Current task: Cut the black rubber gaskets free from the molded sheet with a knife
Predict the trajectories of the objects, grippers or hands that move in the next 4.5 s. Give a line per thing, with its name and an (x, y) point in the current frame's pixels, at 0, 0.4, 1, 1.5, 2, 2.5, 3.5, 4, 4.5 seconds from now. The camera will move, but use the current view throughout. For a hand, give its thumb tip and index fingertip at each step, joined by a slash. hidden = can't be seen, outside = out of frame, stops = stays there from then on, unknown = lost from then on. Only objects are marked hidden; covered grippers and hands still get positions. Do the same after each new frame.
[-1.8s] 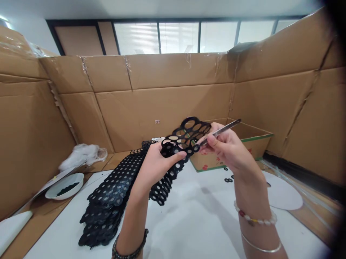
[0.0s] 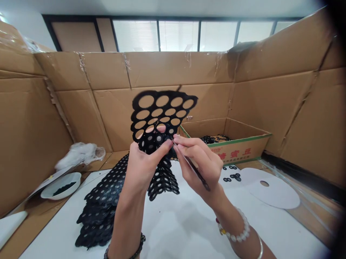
black rubber gasket sheet: (161, 142) (173, 153) (173, 158) (155, 155) (167, 155) (169, 169) (174, 166) (164, 166) (169, 164)
slim metal knife: (193, 168) (206, 168) (244, 129) (217, 132) (197, 153) (198, 164) (213, 132) (227, 125) (231, 128)
left hand: (172, 140)/(164, 128) (183, 149)/(178, 135) (185, 159)/(182, 147) (165, 139)/(157, 129) (177, 147)/(174, 136) (174, 146)/(173, 138) (183, 152)/(179, 144) (155, 141)/(149, 130) (172, 134)/(162, 126)
right hand: (178, 150)/(176, 159) (186, 149)/(178, 150) (230, 120)/(239, 130) (206, 127)/(207, 134) (180, 146)/(183, 153) (182, 150)/(181, 158) (197, 128)/(194, 135) (224, 120)/(226, 126) (208, 129)/(205, 130)

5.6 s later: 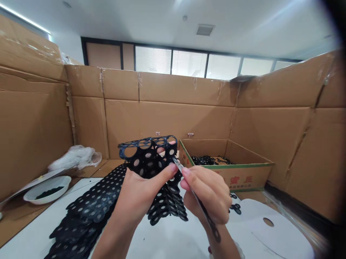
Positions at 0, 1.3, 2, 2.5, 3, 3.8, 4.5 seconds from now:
black rubber gasket sheet: (158, 173) (182, 190) (179, 189) (152, 169) (163, 182) (159, 188) (170, 194)
slim metal knife: (197, 200) (239, 157) (228, 147) (223, 143) (228, 170) (178, 204) (190, 197)
left hand: (174, 163)/(170, 147) (185, 169)/(185, 159) (178, 175)/(182, 156) (149, 157)/(151, 143) (159, 159)/(168, 150) (168, 165)/(172, 142) (178, 165)/(175, 140)
right hand: (184, 177)/(180, 175) (213, 153)/(209, 156) unknown

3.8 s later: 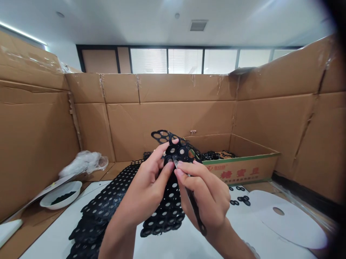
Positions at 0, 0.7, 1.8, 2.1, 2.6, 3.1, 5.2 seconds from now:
black rubber gasket sheet: (170, 183) (181, 188) (178, 186) (175, 169) (167, 175) stops
slim metal knife: (190, 196) (200, 190) (234, 153) (240, 147) (188, 186) (190, 177) (204, 191)
left hand: (177, 161)/(178, 139) (186, 160)/(180, 137) (176, 157)/(172, 136) (172, 149)/(161, 131) (174, 153)/(162, 130) (176, 162)/(177, 137) (173, 167)/(156, 134)
right hand: (180, 176)/(176, 179) (188, 166)/(184, 168) unknown

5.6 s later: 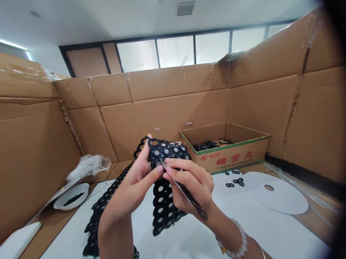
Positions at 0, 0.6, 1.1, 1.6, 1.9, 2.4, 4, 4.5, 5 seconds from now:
black rubber gasket sheet: (165, 176) (174, 171) (183, 178) (186, 181) (170, 164) (165, 171) (166, 178) (163, 175) (155, 166)
slim metal knife: (184, 190) (197, 190) (215, 189) (218, 148) (219, 134) (188, 179) (290, 147) (189, 184) (181, 182)
right hand: (169, 173)/(166, 176) (182, 168)/(176, 177) (186, 164)/(184, 170) unknown

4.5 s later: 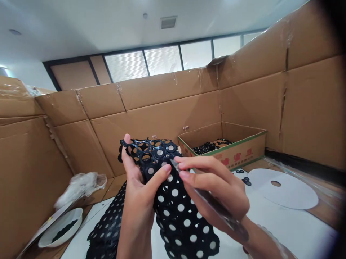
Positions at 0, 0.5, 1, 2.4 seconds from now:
black rubber gasket sheet: (172, 191) (162, 180) (169, 167) (163, 183)
slim metal knife: (208, 199) (196, 196) (208, 184) (195, 191)
left hand: (165, 161)/(127, 136) (174, 165)/(135, 135) (179, 170)/(162, 134) (179, 164)/(140, 136)
right hand: (187, 179)/(182, 182) (179, 176)/(177, 183) (183, 168)/(187, 180) (177, 171)/(178, 180)

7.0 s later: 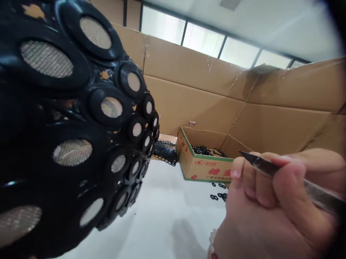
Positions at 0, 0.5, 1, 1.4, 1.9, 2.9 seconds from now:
black rubber gasket sheet: hidden hidden hidden (154, 168) (164, 147) (154, 148)
slim metal knife: hidden hidden (295, 185) (216, 148) (193, 158) (178, 183)

